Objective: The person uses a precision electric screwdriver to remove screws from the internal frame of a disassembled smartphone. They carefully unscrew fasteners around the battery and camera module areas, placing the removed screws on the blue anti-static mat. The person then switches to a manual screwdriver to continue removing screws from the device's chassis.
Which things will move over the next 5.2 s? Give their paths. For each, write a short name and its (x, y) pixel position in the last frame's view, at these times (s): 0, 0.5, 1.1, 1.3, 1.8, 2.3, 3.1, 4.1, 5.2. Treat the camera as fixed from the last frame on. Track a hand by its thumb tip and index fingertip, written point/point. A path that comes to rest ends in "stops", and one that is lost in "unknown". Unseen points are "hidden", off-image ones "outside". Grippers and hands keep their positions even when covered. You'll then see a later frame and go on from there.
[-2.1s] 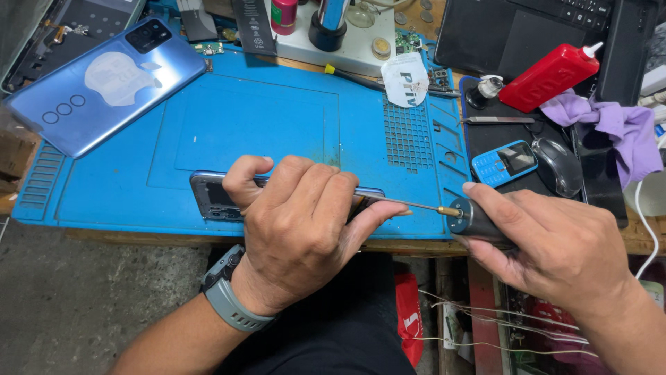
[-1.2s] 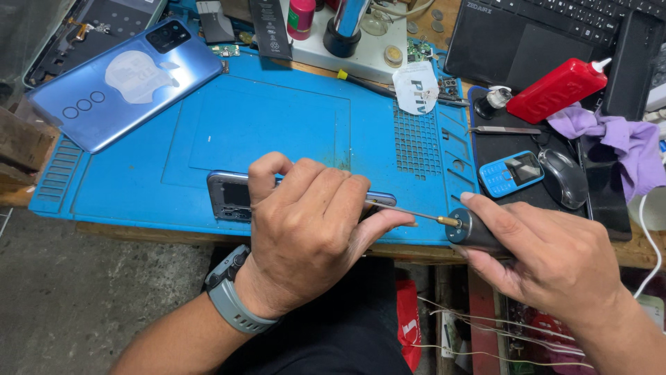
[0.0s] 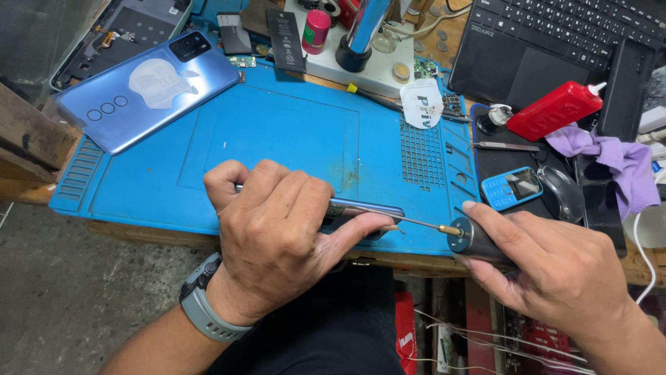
opened smartphone with exposed battery: (317, 210) (317, 211) (318, 211) (319, 211) (318, 204) (352, 200) (288, 187) (293, 217) (299, 221)
black electric screwdriver with long thin bit: (479, 240) (483, 241) (473, 238) (470, 236) (524, 247) (446, 319) (403, 347) (358, 345) (364, 342)
left hand: (387, 222)/(318, 218) (387, 222)/(318, 217) (387, 222)/(318, 217) (386, 222)/(318, 217) (392, 230)/(324, 204) (371, 274)/(373, 199) (285, 264)/(267, 242) (296, 282)/(285, 226) (304, 278)/(289, 228)
right hand: (471, 262)/(472, 202) (478, 265)/(478, 203) (472, 261)/(470, 201) (466, 258)/(465, 198) (497, 260)/(515, 208) (437, 330)/(432, 294) (405, 353)/(383, 335) (357, 355)/(341, 344) (365, 351)/(349, 330)

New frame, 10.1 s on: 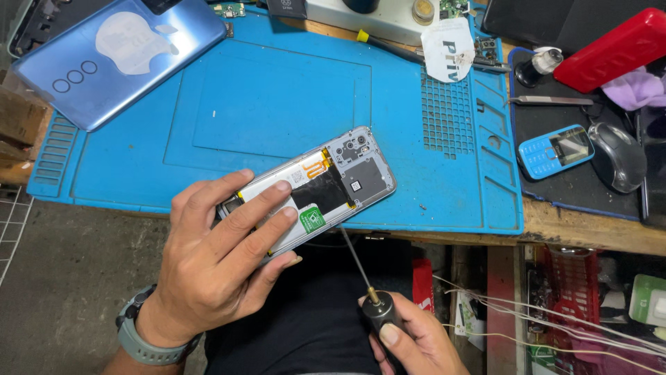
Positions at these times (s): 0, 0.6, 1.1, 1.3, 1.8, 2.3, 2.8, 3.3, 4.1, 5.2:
opened smartphone with exposed battery: (305, 195) (304, 196) (302, 194) (301, 194) (294, 193) (279, 193) (317, 175) stops
black electric screwdriver with long thin bit: (382, 316) (386, 308) (395, 304) (397, 305) (400, 305) (396, 307) (416, 305) (436, 315) outside hidden
left hand: (299, 256)/(289, 211) (298, 257)/(289, 212) (293, 256)/(288, 208) (290, 254)/(287, 207) (276, 253)/(277, 207) (253, 251)/(260, 204) (283, 218)/(301, 185) (316, 227)/(281, 212) (320, 364)/(301, 362) (298, 364)/(282, 355)
right hand: (385, 325)/(364, 302) (391, 316)/(367, 297) (402, 311)/(376, 294) (404, 311)/(377, 294) (407, 311)/(381, 294) (397, 316)/(376, 292) (418, 319)/(400, 284) (418, 333)/(423, 287) outside/(434, 336) outside/(442, 373)

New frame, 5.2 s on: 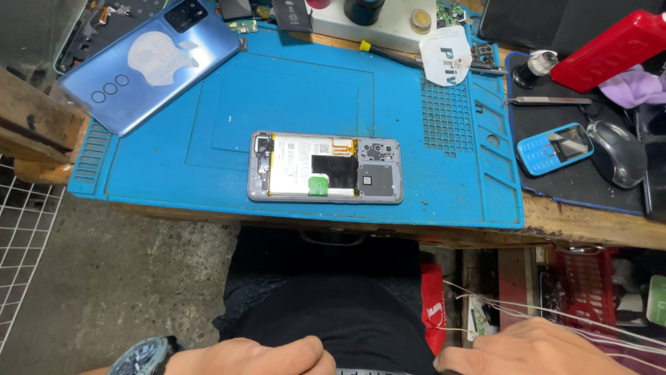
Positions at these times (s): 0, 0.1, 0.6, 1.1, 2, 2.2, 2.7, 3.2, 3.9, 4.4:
opened smartphone with exposed battery: (325, 168) (325, 168) (325, 168) (325, 168) (319, 164) (320, 163) (319, 162) (317, 163) (317, 164) (332, 184)
black electric screwdriver with long thin bit: hidden hidden hidden (603, 334) (495, 215) (496, 215) (492, 213) (488, 211) (486, 266) (410, 318)
left hand: (305, 353)/(289, 343) (303, 354)/(289, 336) (313, 355)/(302, 337) (266, 347)/(267, 338) (392, 272)/(391, 196) (389, 267)/(390, 196) (388, 268)/(388, 197) (385, 266)/(386, 196) (354, 227)/(348, 128) (372, 228)/(343, 142)
right hand: outside/(447, 365) outside/(460, 369) outside/(492, 374) (568, 357)/(545, 298) (493, 239)/(489, 187) (489, 239)/(488, 186) (486, 236)/(483, 185) (471, 235)/(475, 185) (492, 284)/(467, 255) (419, 314)/(386, 315)

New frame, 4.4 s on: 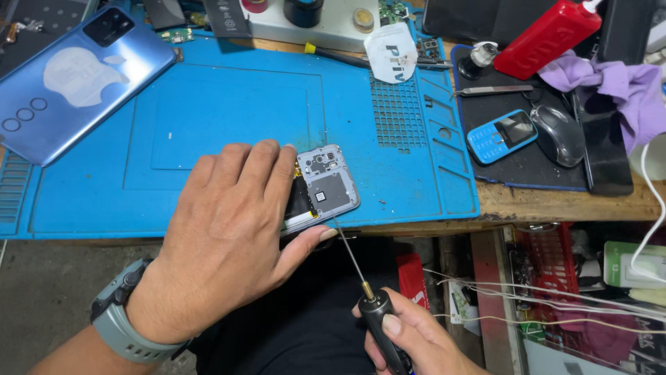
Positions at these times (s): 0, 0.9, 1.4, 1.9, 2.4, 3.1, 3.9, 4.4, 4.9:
opened smartphone with exposed battery: (277, 196) (275, 197) (273, 198) (287, 204) (284, 222) (284, 223) (285, 222) (280, 211) (269, 206)
left hand: (325, 235)/(284, 151) (335, 240)/(277, 166) (333, 240)/(275, 165) (312, 239)/(329, 182) (312, 244)/(334, 198) (301, 242)/(346, 201) (300, 240)/(346, 199) (297, 251)/(309, 184) (343, 236)/(296, 163)
right hand: (387, 313)/(357, 317) (393, 313)/(360, 318) (393, 315)/(363, 315) (389, 319)/(355, 319) (388, 316)/(354, 311) (388, 311)/(355, 305) (387, 302)/(352, 299) (389, 327)/(372, 304) (392, 327)/(371, 305)

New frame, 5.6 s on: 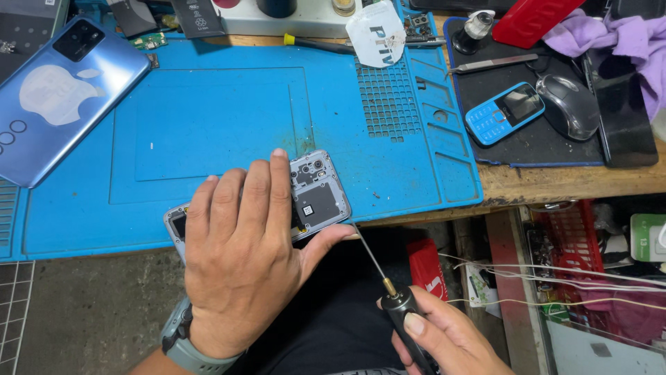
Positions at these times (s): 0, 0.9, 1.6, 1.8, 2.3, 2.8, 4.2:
opened smartphone with exposed battery: (260, 209) (258, 211) (259, 213) (259, 212) (256, 216) (252, 221) (253, 222)
black electric screwdriver with long thin bit: (402, 312) (396, 303) (393, 294) (393, 288) (431, 309) (405, 287) (395, 274)
left hand: (350, 230)/(274, 159) (355, 228)/(273, 163) (355, 227)/(273, 164) (355, 227)/(273, 164) (355, 236)/(271, 158) (360, 233)/(272, 163) (359, 215)/(272, 165)
right hand: (410, 314)/(387, 300) (404, 306)/(379, 289) (401, 294)/(376, 287) (401, 291)/(372, 282) (428, 324)/(420, 306) (409, 298)/(397, 294) (397, 277)/(385, 290)

